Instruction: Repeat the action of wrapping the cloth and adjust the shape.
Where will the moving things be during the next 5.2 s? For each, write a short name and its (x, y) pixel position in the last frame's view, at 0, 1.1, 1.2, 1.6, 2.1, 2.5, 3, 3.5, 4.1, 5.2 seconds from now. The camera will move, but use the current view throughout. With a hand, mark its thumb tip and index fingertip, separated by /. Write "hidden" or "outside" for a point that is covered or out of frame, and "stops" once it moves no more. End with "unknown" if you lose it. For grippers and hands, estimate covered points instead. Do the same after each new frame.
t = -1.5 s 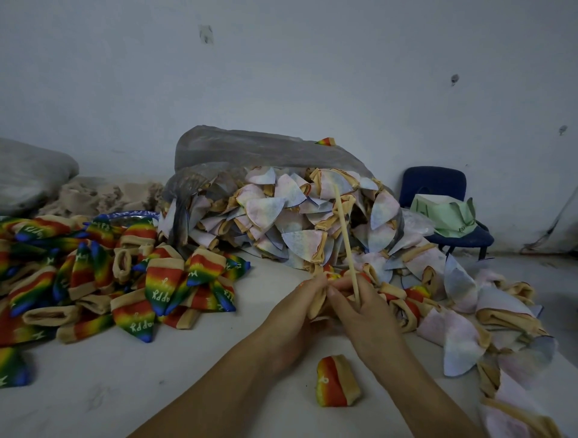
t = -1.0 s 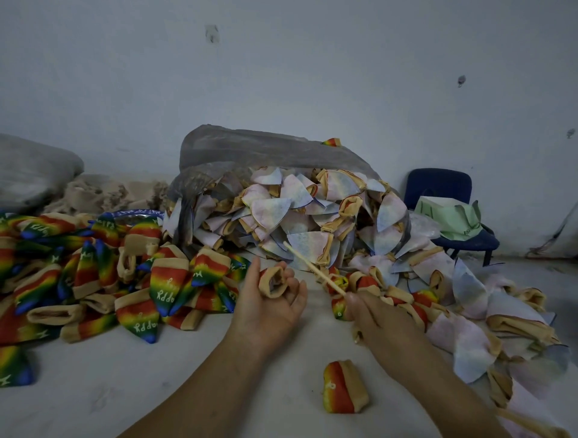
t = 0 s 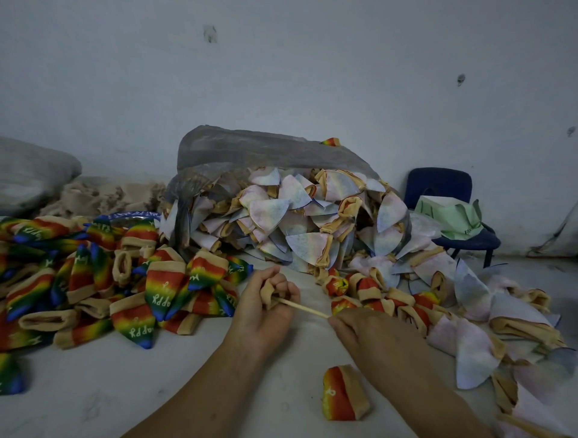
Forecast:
small rainbow cloth hat with tan cuff: (269, 294) (273, 293) (271, 292) (271, 293) (267, 291) (268, 292) (271, 282) (272, 284) (267, 277) (272, 276)
left hand: (281, 267)/(281, 269) (283, 275)/(282, 264) (279, 273)/(277, 261) (279, 274)/(278, 262) (276, 271)/(277, 261) (279, 274)/(276, 267) (271, 258)/(291, 274) (273, 252)/(281, 272) (287, 271)/(281, 283) (283, 244)/(296, 284)
right hand: (327, 313)/(335, 327) (331, 312)/(333, 317) (333, 312)/(335, 317) (330, 314)/(336, 327) (330, 317)/(347, 345) (327, 317)/(345, 343) (320, 313)/(319, 335) (321, 314)/(326, 338) (332, 311)/(341, 325) (323, 314)/(322, 342)

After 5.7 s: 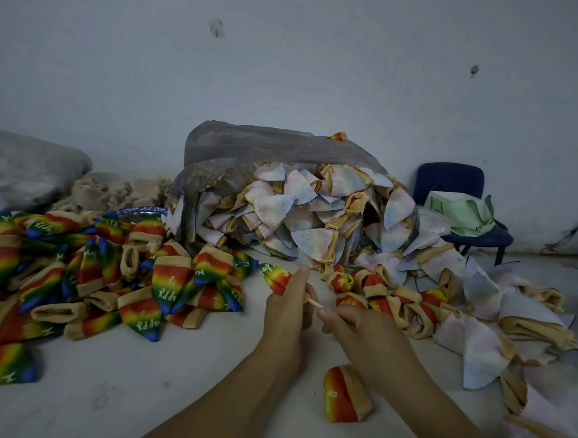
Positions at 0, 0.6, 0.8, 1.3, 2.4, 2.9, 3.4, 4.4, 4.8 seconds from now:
thin wooden stick: (316, 304) (338, 297) (337, 297) (351, 289) (341, 294) (325, 303) (330, 297) (333, 293) (335, 294)
small rainbow cloth hat with tan cuff: (279, 280) (294, 280) (299, 273) (312, 276) (297, 288) (293, 285) (293, 280) (291, 266) (305, 263)
left hand: (307, 267)/(315, 300) (301, 265)/(335, 281) (313, 263)/(336, 294) (308, 272)/(312, 266) (290, 257)/(304, 253) (276, 246)/(303, 270) (273, 254)/(291, 276) (286, 252)/(298, 262) (311, 270)/(325, 266)
right hand: (320, 307)/(321, 331) (353, 304)/(349, 315) (342, 302)/(337, 317) (363, 294)/(353, 285) (376, 329)/(357, 305) (334, 307)/(321, 308) (344, 306)/(338, 309) (353, 302)/(348, 310) (342, 300)/(339, 312)

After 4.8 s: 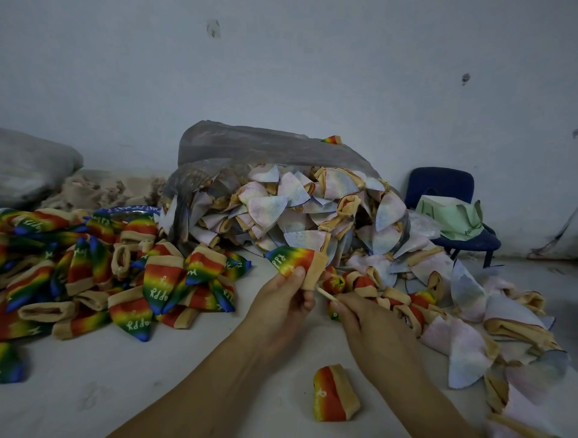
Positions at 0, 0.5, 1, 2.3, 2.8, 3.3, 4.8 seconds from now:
thin wooden stick: (327, 294) (338, 287) (326, 283) (332, 288) (334, 297) (328, 296) (349, 265)
small rainbow cloth hat with tan cuff: (297, 264) (293, 260) (286, 253) (287, 263) (295, 273) (294, 274) (211, 244)
left hand: (303, 271)/(317, 267) (293, 269)/(303, 265) (281, 256)/(297, 255) (300, 260)/(308, 268) (303, 263)/(316, 268) (287, 254)/(294, 294) (336, 326)/(346, 297)
right hand: (333, 301)/(330, 312) (352, 300)/(347, 307) (340, 292)/(334, 317) (347, 294)/(344, 323) (343, 304)/(344, 318) (340, 302)/(335, 315) (368, 286)/(366, 308)

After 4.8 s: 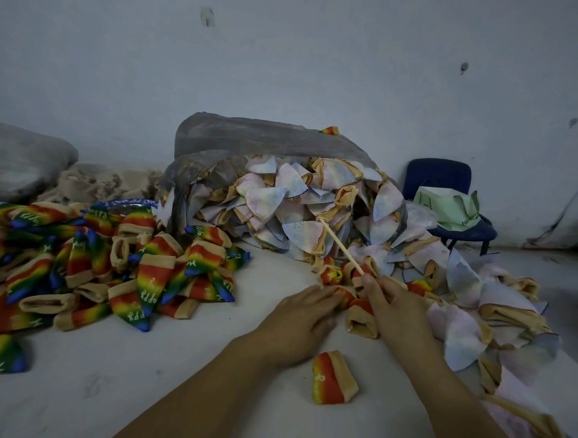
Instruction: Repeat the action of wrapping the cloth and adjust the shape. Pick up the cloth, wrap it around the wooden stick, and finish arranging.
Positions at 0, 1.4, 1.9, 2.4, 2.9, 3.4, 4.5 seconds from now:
thin wooden stick: (347, 254) (368, 243) (358, 242) (332, 250) (339, 245) (376, 272) (357, 245)
small rainbow cloth hat with pale lining: (264, 202) (323, 269) (329, 282) (328, 270) (330, 281) (333, 283) (316, 284)
left hand: (334, 314)/(344, 286) (302, 265)/(316, 259) (345, 294)/(332, 267) (320, 276)/(331, 263) (313, 269)/(332, 271) (315, 267)/(330, 272) (303, 264)/(320, 273)
right hand: (366, 274)/(364, 296) (355, 273)/(349, 269) (346, 278)/(347, 282) (331, 278)/(332, 260) (342, 275)/(331, 272) (345, 272)/(342, 285) (327, 273)/(329, 275)

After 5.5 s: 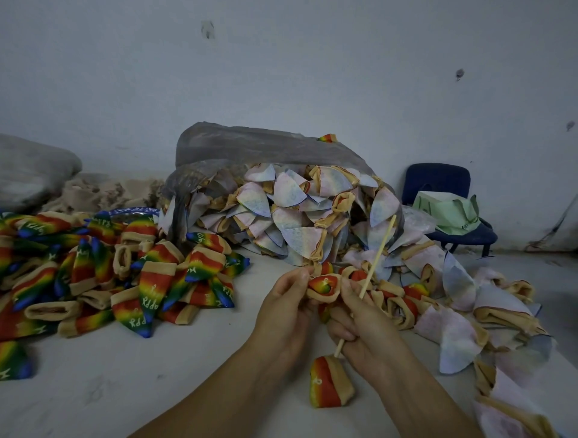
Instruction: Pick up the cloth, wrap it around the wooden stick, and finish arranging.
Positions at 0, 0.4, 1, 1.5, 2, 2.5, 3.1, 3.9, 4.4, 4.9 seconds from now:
thin wooden stick: (368, 280) (388, 249) (363, 247) (377, 274) (372, 252) (348, 243) (307, 282) (307, 289) (314, 286) (316, 285)
small rainbow cloth hat with pale lining: (323, 287) (337, 289) (326, 284) (327, 277) (323, 275) (320, 279) (270, 264) (275, 263) (284, 258) (287, 254)
left hand: (309, 272)/(318, 270) (323, 282)/(339, 297) (317, 287)/(327, 286) (316, 281)/(330, 277) (322, 266)/(329, 259) (317, 257)/(317, 269) (274, 241)/(290, 250) (296, 251)/(285, 268) (298, 244)/(299, 242) (306, 246)/(305, 268)
right hand: (340, 278)/(334, 283) (351, 274)/(343, 274) (339, 276)/(332, 281) (347, 278)/(338, 284) (343, 270)/(332, 269) (334, 272)/(331, 286) (335, 298)/(329, 305) (317, 299)/(313, 309) (330, 301)/(330, 314) (334, 298)/(330, 312)

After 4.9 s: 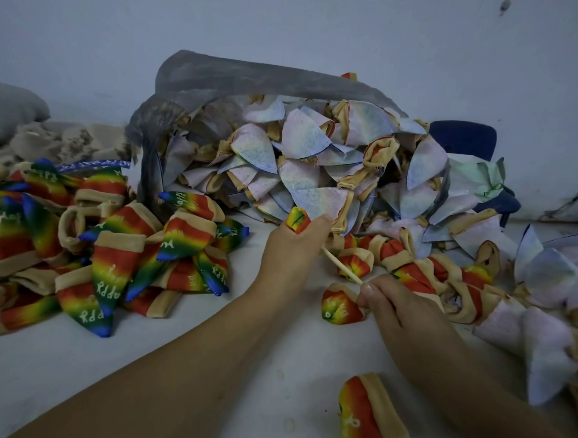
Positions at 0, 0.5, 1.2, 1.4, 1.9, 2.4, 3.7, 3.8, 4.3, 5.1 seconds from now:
thin wooden stick: (342, 266) (350, 268) (380, 267) (376, 264) (362, 261) (362, 253) (354, 264) (358, 258) (358, 255) (348, 270)
small rainbow cloth hat with pale lining: (301, 223) (308, 220) (309, 225) (318, 227) (317, 221) (322, 223) (316, 229) (322, 233) (316, 233) (317, 233)
left hand: (326, 212)/(327, 243) (339, 192)/(326, 260) (358, 221)/(324, 259) (368, 225)/(335, 266) (351, 197)/(336, 267) (335, 206)/(338, 187) (341, 201)/(367, 202) (342, 193)/(365, 207) (333, 193)/(345, 233) (304, 197)/(319, 253)
right hand: (370, 287)/(359, 303) (374, 287)/(359, 306) (389, 283)/(387, 291) (386, 278)/(387, 294) (372, 280)/(369, 298) (382, 273)/(370, 286) (363, 274)/(347, 289) (372, 270)/(352, 282) (375, 268)/(355, 260) (369, 286)/(348, 299)

